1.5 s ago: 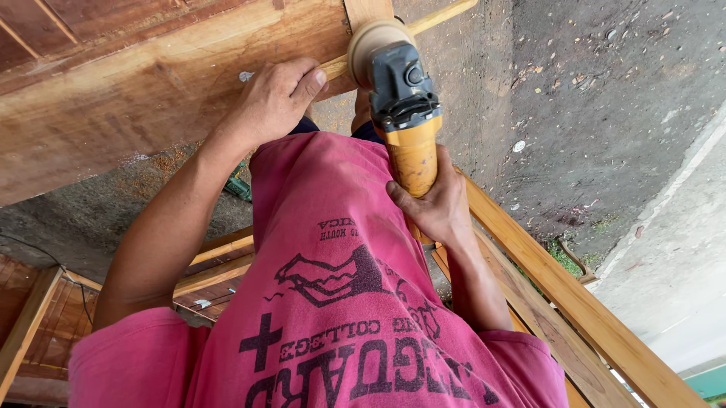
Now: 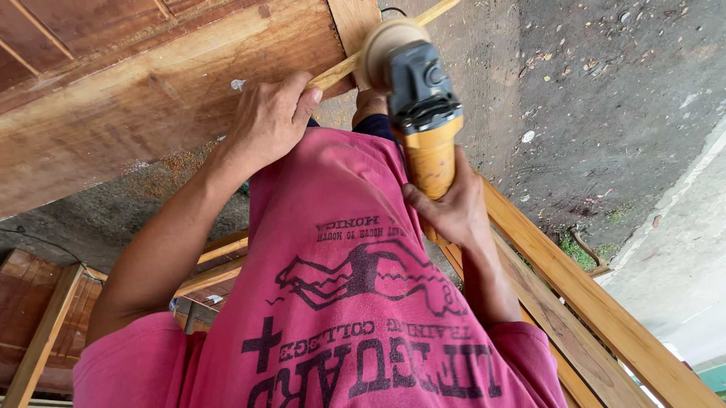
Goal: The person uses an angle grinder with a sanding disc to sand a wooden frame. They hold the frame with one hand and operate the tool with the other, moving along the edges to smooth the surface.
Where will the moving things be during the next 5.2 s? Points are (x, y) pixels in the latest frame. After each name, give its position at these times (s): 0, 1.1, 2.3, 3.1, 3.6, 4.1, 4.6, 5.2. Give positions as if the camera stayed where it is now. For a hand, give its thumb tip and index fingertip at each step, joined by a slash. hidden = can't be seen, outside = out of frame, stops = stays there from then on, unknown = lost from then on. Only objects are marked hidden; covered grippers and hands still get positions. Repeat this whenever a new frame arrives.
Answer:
yellow angle grinder with sanding disc: (428, 131) (489, 126) (471, 101) (407, 132) (471, 115) (401, 139) (458, 115) (411, 126)
thin wooden strip: (361, 59) (349, 59) (353, 51) (339, 68) (354, 55) (354, 62) (349, 58) (335, 61)
left hand: (318, 89)/(306, 95) (300, 99)/(295, 103) (284, 82)/(284, 116) (299, 93)/(274, 114) (302, 92)/(286, 91) (308, 95)/(292, 93) (308, 95)/(292, 101) (297, 94)/(283, 93)
right hand: (404, 188)/(435, 150) (444, 176)/(468, 149) (435, 156)/(466, 125) (390, 191)/(420, 143) (431, 171)/(461, 131) (383, 197)/(410, 154) (421, 168)/(453, 138) (396, 184)/(423, 148)

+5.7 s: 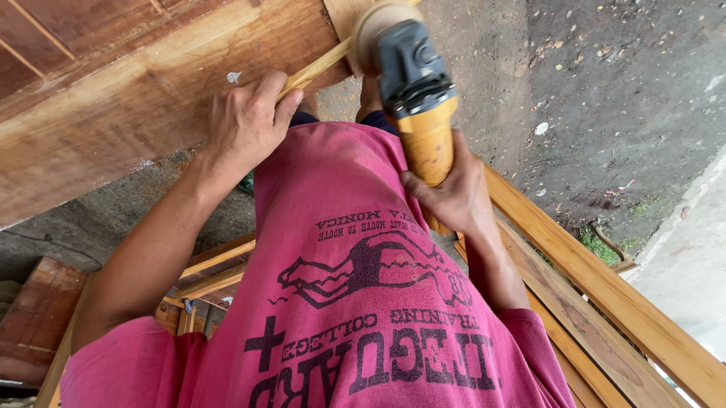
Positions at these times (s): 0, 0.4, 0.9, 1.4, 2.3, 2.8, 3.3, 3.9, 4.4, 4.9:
yellow angle grinder with sanding disc: (425, 118) (409, 120) (413, 125) (462, 85) (443, 108) (402, 117) (454, 104) (453, 94) (397, 120) (475, 95)
thin wooden strip: (341, 50) (330, 59) (329, 60) (326, 51) (343, 43) (352, 46) (356, 47) (349, 47) (325, 60) (334, 43)
left hand: (300, 90)/(283, 88) (297, 87)/(283, 87) (298, 94)/(282, 90) (290, 91)/(276, 94) (299, 81)/(286, 80) (310, 82)/(293, 80) (311, 86)/(296, 75) (313, 78)/(295, 84) (307, 81)/(292, 84) (300, 73)/(287, 70)
right hand: (402, 177)/(436, 130) (397, 179)/(425, 139) (396, 185)/(425, 141) (434, 149)/(466, 113) (414, 167)/(440, 127) (385, 177)/(414, 136) (415, 161)/(450, 124) (419, 155)/(452, 125) (383, 179)/(411, 136) (433, 154)/(466, 120)

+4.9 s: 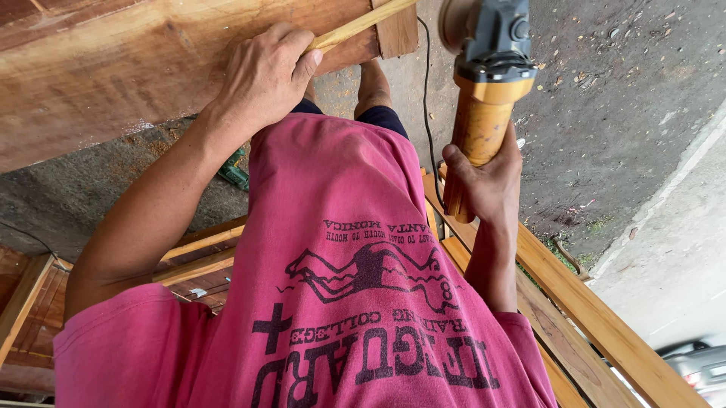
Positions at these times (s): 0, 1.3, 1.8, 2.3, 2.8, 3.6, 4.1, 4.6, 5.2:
yellow angle grinder with sanding disc: (491, 93) (490, 74) (437, 103) (529, 97) (437, 116) (442, 110) (470, 93) (422, 121) (512, 98)
thin wooden strip: (357, 25) (379, 19) (363, 35) (377, 31) (375, 39) (372, 36) (376, 36) (354, 45) (365, 36)
left hand: (320, 51)/(305, 46) (332, 47)/(315, 62) (335, 57)/(318, 61) (326, 61)/(313, 56) (328, 60)/(314, 58) (333, 49)/(318, 59) (333, 58)/(317, 64) (326, 46)/(318, 76) (312, 61)/(302, 53)
right hand: (445, 147)/(478, 117) (446, 134)/(479, 101) (412, 160)/(440, 124) (476, 148)/(498, 130) (408, 169)/(437, 132) (409, 165)/(442, 134) (436, 152)/(464, 125) (399, 175)/(428, 136) (464, 147)/(489, 126)

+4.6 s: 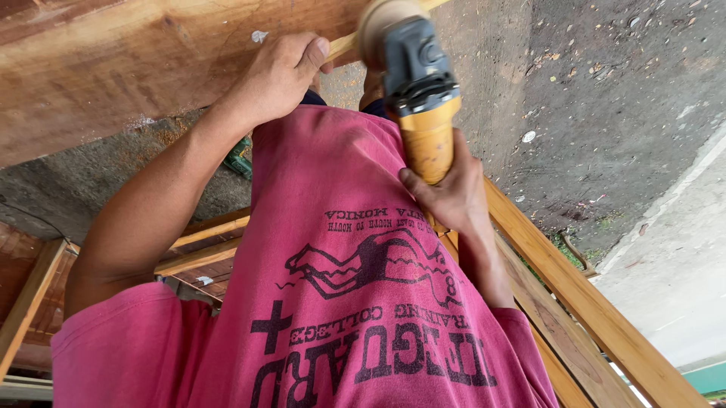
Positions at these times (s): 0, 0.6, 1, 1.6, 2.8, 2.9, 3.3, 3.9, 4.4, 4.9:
yellow angle grinder with sanding disc: (427, 118) (520, 95) (428, 120) (498, 94) (427, 118) (409, 122) (465, 105) (517, 76) (663, 64) (679, 30)
thin wooden strip: (357, 39) (369, 29) (357, 38) (361, 34) (328, 48) (323, 51) (328, 49) (320, 41) (321, 4) (334, 7)
left hand: (328, 39)/(321, 70) (314, 55)/(304, 46) (309, 68)/(301, 52) (307, 76)/(297, 65) (274, 87)/(267, 67) (276, 88)/(267, 69) (275, 92)/(265, 78) (273, 76)/(260, 66) (285, 36)/(263, 8) (304, 27)/(294, 4)
right hand: (402, 173)/(433, 133) (469, 146)/(495, 123) (404, 174)/(434, 134) (456, 146)/(485, 116) (410, 173)/(440, 137) (398, 176)/(425, 133) (432, 153)/(466, 125) (475, 129)/(493, 104) (617, 98)/(596, 82) (641, 65)/(617, 50)

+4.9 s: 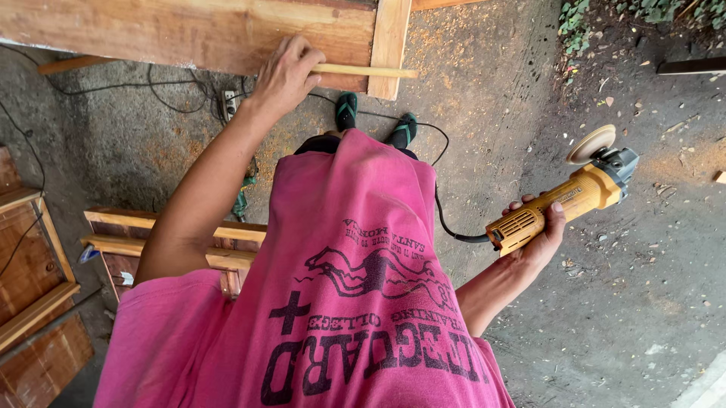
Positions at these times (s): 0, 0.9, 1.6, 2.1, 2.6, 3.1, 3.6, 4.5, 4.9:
yellow angle grinder with sanding disc: (588, 190) (522, 153) (392, 153) (400, 148) (425, 152) (398, 150) (434, 152) (418, 157) (389, 156)
thin wooden strip: (354, 70) (357, 80) (362, 81) (368, 83) (370, 85) (366, 92) (367, 93) (370, 93) (359, 93)
left hand: (329, 72)/(329, 55) (319, 82)/(323, 68) (332, 88)/(323, 86) (330, 90)/(323, 86) (328, 97)/(319, 88) (324, 104)/(317, 91) (327, 99)/(327, 99) (328, 94)/(323, 115) (321, 87)/(317, 110)
right hand: (559, 205)/(547, 194) (475, 184)/(481, 176) (355, 188)/(387, 168) (367, 186)/(400, 166) (381, 188)/(413, 173) (363, 189)/(395, 167) (389, 183)/(426, 170) (378, 190)/(414, 172) (356, 192)/(391, 173)

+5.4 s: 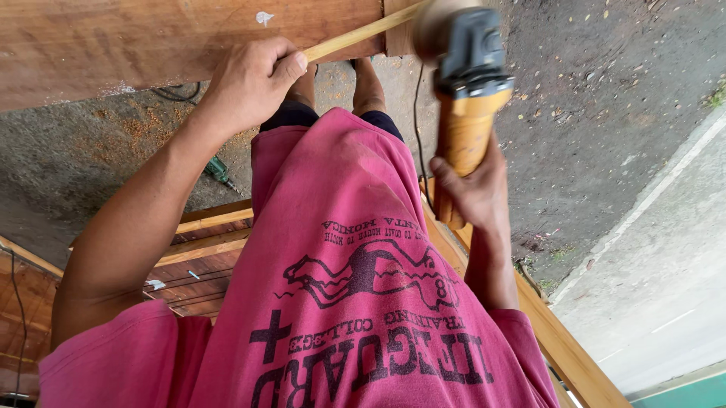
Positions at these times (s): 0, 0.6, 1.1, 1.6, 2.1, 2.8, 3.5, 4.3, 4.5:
yellow angle grinder with sanding disc: (472, 107) (470, 88) (386, 128) (521, 83) (411, 128) (457, 113) (462, 107) (589, 30) outside
thin wooden strip: (357, 35) (357, 38) (337, 40) (349, 39) (348, 51) (353, 42) (328, 50) (322, 4) (322, 4)
left hand: (303, 58)/(293, 64) (298, 66)/(291, 68) (284, 53)/(285, 86) (291, 64)/(280, 64) (297, 78)/(284, 71) (273, 72)/(270, 60) (268, 89)/(259, 72) (436, 162)/(469, 136) (460, 167)/(489, 139)
right hand: (432, 161)/(460, 125) (439, 148)/(468, 110) (381, 184)/(407, 133) (476, 136)/(495, 114) (394, 182)/(419, 140) (424, 165)/(457, 126) (429, 157)/(461, 127) (521, 86)/(527, 70) (515, 66)/(522, 48)

